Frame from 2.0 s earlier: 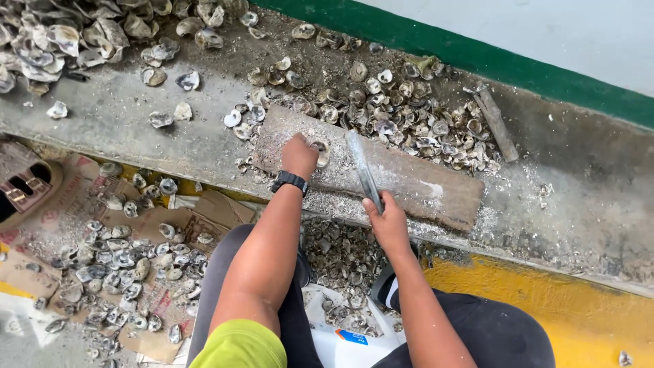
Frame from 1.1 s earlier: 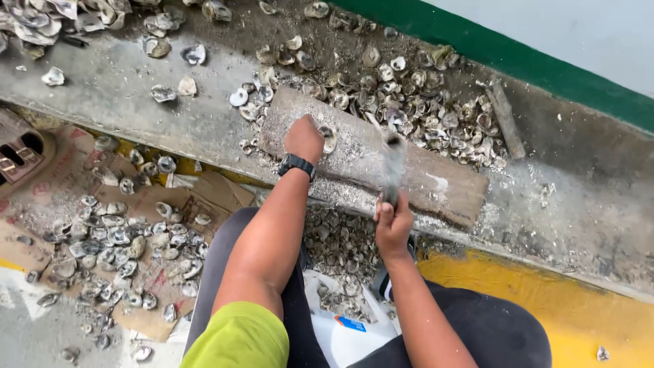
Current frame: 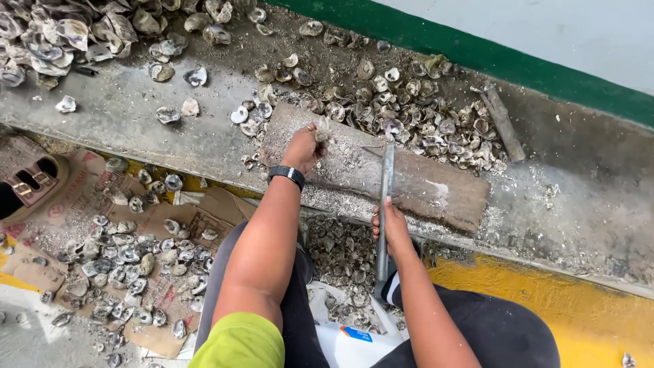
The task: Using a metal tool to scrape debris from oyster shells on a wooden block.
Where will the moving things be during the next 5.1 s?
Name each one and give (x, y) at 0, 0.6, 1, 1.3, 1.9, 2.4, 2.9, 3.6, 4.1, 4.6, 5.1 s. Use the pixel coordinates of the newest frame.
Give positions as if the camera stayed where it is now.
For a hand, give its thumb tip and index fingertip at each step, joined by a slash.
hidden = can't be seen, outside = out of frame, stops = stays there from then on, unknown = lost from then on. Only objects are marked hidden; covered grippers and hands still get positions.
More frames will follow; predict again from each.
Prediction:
metal pipe tool with spike: (385, 212) (381, 213) (379, 212) (380, 208) (381, 203) (380, 195) (380, 192) (368, 199) (392, 190) (383, 196) (363, 203)
cream oyster shell: (322, 131) (184, 150) hidden hidden hidden hidden hidden hidden hidden hidden hidden
white-grey oyster shell: hidden hidden hidden (327, 108) (321, 144) (315, 156) (322, 153) (325, 156) (325, 148) (323, 152) (323, 155)
left hand: (316, 130)/(321, 125) (151, 173)/(170, 153) (350, 135)/(352, 110) (333, 114)/(331, 94) (313, 136)/(314, 124) (304, 152)/(300, 139) (316, 149)/(313, 143) (318, 147)/(316, 145) stops
right hand: (390, 197)/(376, 212) (381, 198)/(372, 213) (379, 199)/(371, 213) (378, 198)/(371, 214) (373, 198)/(372, 205) (370, 197)/(371, 204) (377, 196)/(375, 200) (364, 203)/(369, 204) (382, 206)/(381, 201) (377, 204)/(376, 203) (367, 202)/(373, 194)

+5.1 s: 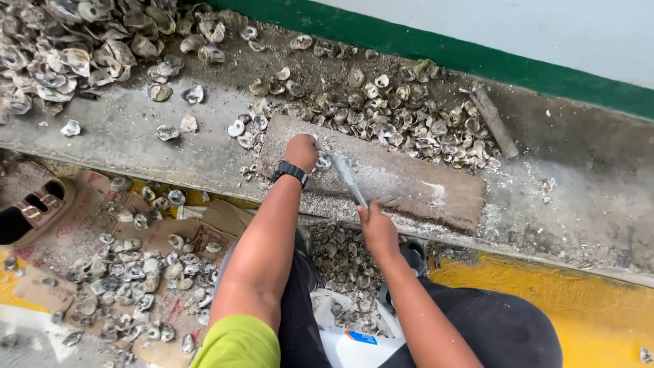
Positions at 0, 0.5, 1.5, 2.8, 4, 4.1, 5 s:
metal pipe tool with spike: (362, 203) (368, 204) (371, 200) (370, 205) (378, 210) (380, 205) (368, 198)
rough grey oyster shell: hidden hidden hidden hidden (298, 159) (307, 153) (316, 166)
left hand: (319, 153)/(317, 150) (320, 156)/(318, 154) (323, 159)/(324, 143) (203, 198)/(184, 180) (298, 160)/(305, 152) (303, 154)/(305, 145) (308, 164)/(300, 159)
right hand: (364, 202)/(372, 194) (367, 205)/(376, 207) (372, 199)/(374, 209) (368, 198)/(375, 206) (373, 196)/(376, 207) (371, 202)/(372, 209) (366, 204)/(369, 204)

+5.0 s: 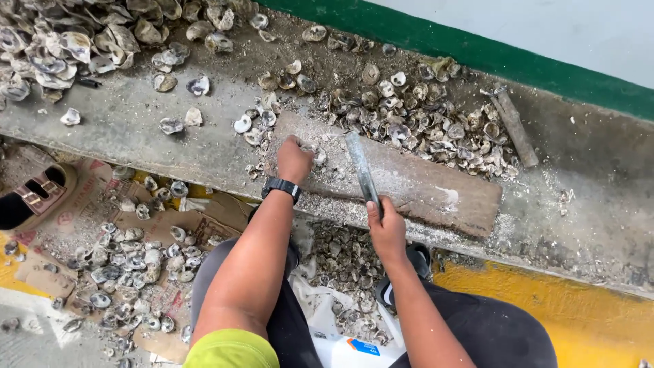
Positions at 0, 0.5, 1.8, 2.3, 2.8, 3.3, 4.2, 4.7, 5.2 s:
metal pipe tool with spike: (371, 195) (372, 197) (364, 207) (387, 194) (379, 191) (391, 197) (385, 209) (384, 206) (383, 202)
rough grey oyster shell: (317, 156) (316, 158) (316, 158) (325, 149) (327, 151) (321, 140) (183, 205) hidden hidden
dark grey oyster shell: (306, 84) (306, 84) (306, 84) (306, 84) (306, 84) (306, 84) (306, 84) (306, 84) (309, 108)
left hand: (309, 153)/(300, 147) (303, 153)/(293, 147) (308, 157)/(297, 150) (311, 151)/(315, 146) (312, 151)/(314, 141) (317, 142)/(314, 134) (176, 205)/(169, 201) (228, 165)/(216, 144) (302, 95)/(315, 67)
right hand: (368, 202)/(371, 201) (366, 212)/(370, 208) (365, 210)/(371, 213) (387, 195)/(383, 205) (375, 202)/(379, 204) (396, 195)/(382, 203) (379, 202)/(384, 210) stops

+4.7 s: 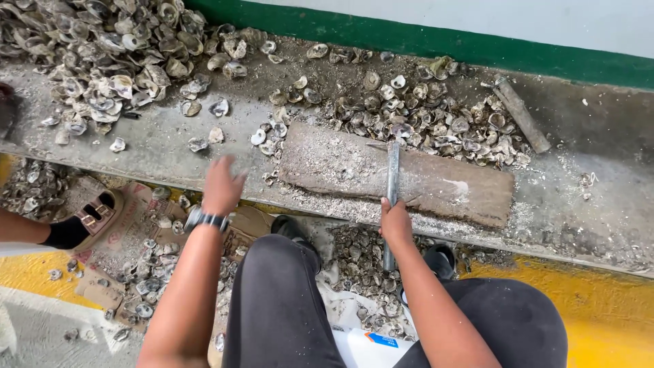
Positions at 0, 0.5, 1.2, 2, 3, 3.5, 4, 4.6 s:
metal pipe tool with spike: (391, 205) (390, 202) (385, 204) (368, 197) (375, 188) (377, 191) (379, 189) (363, 198)
dark grey oyster shell: (312, 96) (313, 116) (315, 149) (327, 159) stops
left hand: (245, 174)/(234, 157) (310, 110)/(320, 85) (307, 146)/(311, 151) (314, 159)/(315, 152) (312, 156)/(317, 151) (312, 157)/(316, 151) (312, 159)/(315, 148) (312, 156)/(310, 150)
right hand: (384, 198)/(397, 204) (384, 198)/(393, 207) (378, 195)/(387, 204) (363, 199)/(371, 208) (368, 202)/(374, 202) (369, 203)/(374, 202) (378, 192)/(376, 203) (365, 200)/(371, 207)

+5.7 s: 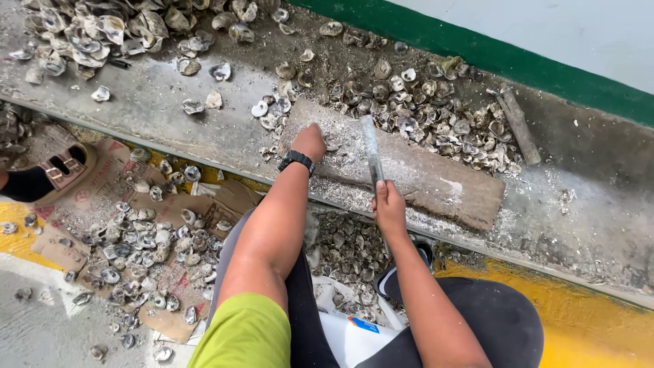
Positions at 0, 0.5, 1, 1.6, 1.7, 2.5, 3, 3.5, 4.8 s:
metal pipe tool with spike: (378, 180) (381, 198) (381, 201) (381, 194) (380, 193) (382, 198) (385, 190) stops
dark grey oyster shell: (330, 144) (196, 155) hidden hidden hidden hidden hidden hidden hidden
brown oyster shell with white interior: (382, 70) (382, 70) (382, 70) (363, 102) (359, 108) (330, 156) (341, 149) stops
left hand: (318, 141)/(316, 134) (199, 159)/(191, 155) (237, 187)/(222, 182) (383, 79)/(383, 57) (382, 76)/(383, 56) (325, 155)/(320, 151) (332, 154)/(328, 140) (334, 155)/(332, 142) (339, 153)/(333, 143)
right hand: (379, 181)/(375, 191) (384, 189)/(375, 204) (383, 190)/(377, 202) (383, 186)/(379, 198) (382, 185)/(380, 198) (373, 196)/(372, 199) (381, 196)/(380, 197) (383, 198)/(388, 197) (385, 194)/(389, 197)

